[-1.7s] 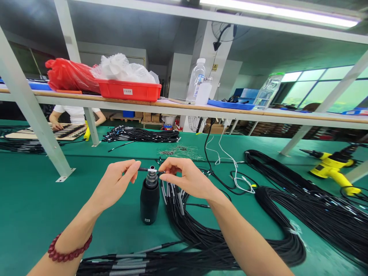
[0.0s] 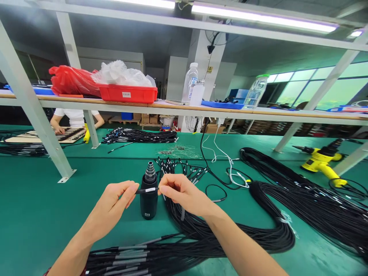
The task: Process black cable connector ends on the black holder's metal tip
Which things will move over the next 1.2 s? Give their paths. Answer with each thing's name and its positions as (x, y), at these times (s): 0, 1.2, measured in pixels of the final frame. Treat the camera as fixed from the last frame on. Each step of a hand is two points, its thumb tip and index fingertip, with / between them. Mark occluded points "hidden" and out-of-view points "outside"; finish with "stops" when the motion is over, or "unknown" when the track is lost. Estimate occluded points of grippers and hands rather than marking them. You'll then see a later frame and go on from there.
black cable with white label sleeve: (150, 190) (164, 224)
left hand: (139, 182)/(125, 204) (154, 220)/(145, 236)
right hand: (158, 186)/(162, 197) (177, 223)/(172, 230)

